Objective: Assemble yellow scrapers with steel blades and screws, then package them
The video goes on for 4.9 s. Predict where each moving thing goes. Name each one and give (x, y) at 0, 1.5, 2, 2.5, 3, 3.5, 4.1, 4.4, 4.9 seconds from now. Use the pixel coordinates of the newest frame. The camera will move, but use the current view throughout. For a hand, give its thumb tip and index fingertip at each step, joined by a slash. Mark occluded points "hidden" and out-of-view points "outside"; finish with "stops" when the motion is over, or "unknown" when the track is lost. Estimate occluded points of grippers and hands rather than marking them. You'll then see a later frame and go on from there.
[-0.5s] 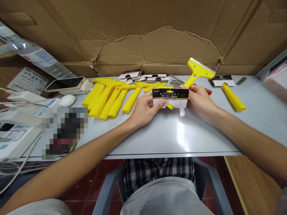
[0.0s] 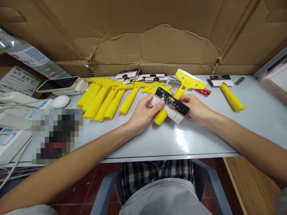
assembled yellow scraper: (179, 94) (168, 94) (172, 106) (171, 111) (170, 116) (168, 121) (167, 120) (167, 120) (175, 123)
black and white packaging card: (170, 105) (178, 81) (182, 81) (161, 87) (161, 94) (162, 100) (160, 101) (160, 101) (163, 101)
left hand: (167, 101)/(165, 99) (169, 109)/(167, 102) (170, 106)/(171, 110) (160, 90)/(157, 93) (157, 99)/(155, 96) (157, 106)/(155, 97) (154, 130)/(149, 114) (154, 129)/(149, 113) (153, 128)/(149, 113)
right hand: (166, 103)/(165, 104) (182, 81)/(181, 83) (187, 80)/(190, 79) (159, 117)/(164, 98) (167, 119)/(169, 106) (162, 118)/(164, 111) (177, 130)/(176, 113) (172, 117)/(174, 108) (170, 113)/(170, 105)

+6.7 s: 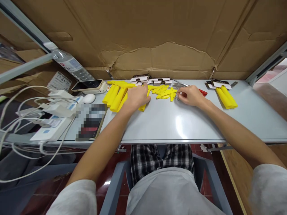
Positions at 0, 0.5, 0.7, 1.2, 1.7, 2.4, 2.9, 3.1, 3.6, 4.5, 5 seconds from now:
yellow scraper body: (145, 100) (149, 91) (160, 100) (167, 113) (165, 114) (165, 114) (165, 114) (165, 115) (164, 116) (164, 115) (162, 114)
steel blade: hidden hidden hidden hidden hidden hidden hidden (184, 88) (172, 90) (172, 89) (172, 96)
left hand: (148, 96)/(146, 89) (155, 95)/(157, 90) (169, 101)/(167, 100) (172, 101)/(171, 99) (169, 101)/(170, 98) (170, 102)/(170, 98) (170, 102)/(170, 98) (170, 102)/(170, 98) (170, 102)/(171, 97) (170, 102)/(170, 97) (166, 98)/(169, 95)
right hand: (180, 95)/(178, 94) (183, 90)/(182, 92) (178, 88)/(175, 86) (173, 95)/(174, 101) (192, 93)/(190, 91) (189, 95)/(190, 94) (190, 95)/(190, 94) (195, 92)/(197, 94) (179, 91)/(181, 96) (177, 94)/(178, 96) (180, 97)/(174, 95)

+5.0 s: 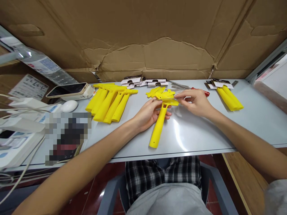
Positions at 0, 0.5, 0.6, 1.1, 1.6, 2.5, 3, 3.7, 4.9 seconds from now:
yellow scraper body: (160, 122) (159, 122) (158, 121) (155, 120) (153, 122) (155, 124) (157, 120) (169, 126) (160, 131)
steel blade: (170, 100) (169, 107) (168, 106) (165, 102) (166, 106) (175, 102) (173, 94) (167, 100) (166, 105)
left hand: (164, 102)/(167, 99) (162, 100)/(164, 101) (162, 99)/(163, 100) (161, 98)/(159, 99) (165, 98)/(163, 101) (169, 100)/(165, 103) (162, 97)/(154, 89) (170, 105)/(167, 99) (162, 103)/(156, 97)
right hand: (179, 101)/(173, 98) (173, 105)/(172, 105) (173, 104)/(172, 103) (177, 107)/(172, 106) (170, 114)/(169, 112) (176, 98)/(178, 98) (177, 95)/(182, 92) (173, 102)/(178, 100) (167, 109)/(174, 106)

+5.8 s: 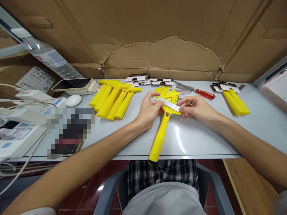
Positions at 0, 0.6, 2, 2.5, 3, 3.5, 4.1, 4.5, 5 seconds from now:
yellow scraper body: (162, 131) (172, 129) (179, 126) (184, 113) (183, 116) (183, 119) (182, 120) stops
steel blade: (170, 105) (172, 103) (174, 100) (184, 89) (182, 93) (179, 95) (178, 97) stops
yellow clamp plate: hidden hidden hidden (162, 98) (158, 86) (160, 81) (163, 85) (164, 88) (163, 88)
left hand: (166, 103)/(160, 96) (167, 103)/(162, 95) (163, 99)/(160, 93) (162, 102)/(160, 98) (154, 94)/(153, 90) (159, 92)/(157, 83) (160, 93)/(157, 92) (162, 101)/(162, 84) (162, 96)/(158, 87)
right hand: (177, 112)/(177, 107) (178, 107)/(180, 102) (182, 104)/(184, 97) (194, 92)/(195, 87) (191, 95)/(192, 90) (188, 97)/(188, 93) (186, 98)/(187, 94) stops

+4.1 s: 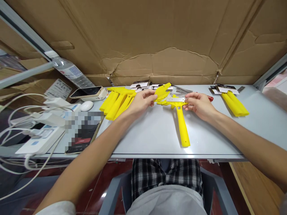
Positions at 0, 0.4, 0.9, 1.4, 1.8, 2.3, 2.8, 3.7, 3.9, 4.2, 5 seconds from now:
yellow clamp plate: (162, 90) (163, 92) (161, 92) (159, 97) (161, 96) (169, 97) (170, 99) (172, 100) (173, 101) (173, 102) (163, 127)
left hand: (160, 97)/(157, 96) (161, 104)/(162, 89) (161, 99)/(157, 92) (160, 95)/(157, 97) (159, 97)/(158, 90) (163, 96)/(162, 95) (158, 96)/(157, 96) (166, 100)/(161, 98) (167, 101)/(164, 99) (168, 102)/(165, 102) (170, 110)/(168, 101)

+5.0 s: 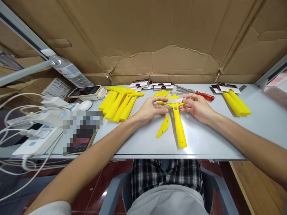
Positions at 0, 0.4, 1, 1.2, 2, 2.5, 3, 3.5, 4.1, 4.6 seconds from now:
yellow scraper body: (178, 123) (178, 120) (177, 121) (177, 121) (174, 123) (177, 127) (179, 128) (175, 130) (176, 127) (177, 125)
yellow clamp plate: (163, 127) (162, 129) (156, 121) (156, 109) (160, 111) stops
left hand: (171, 109)/(169, 101) (164, 136)/(158, 131) (151, 123)/(153, 121) (154, 108)/(156, 106) (168, 98)/(166, 95) (166, 101)/(164, 96) (168, 103)/(165, 97) (166, 104)/(160, 95) (166, 103)/(159, 95) (163, 96)/(160, 94)
right hand: (182, 100)/(183, 98) (184, 98)/(185, 96) (182, 99)/(183, 97) (182, 99)/(183, 97) (182, 100)/(183, 98) (181, 103)/(182, 99) (180, 105)/(181, 102) (180, 105)/(178, 103) (181, 103)/(177, 104) (182, 103)/(182, 103)

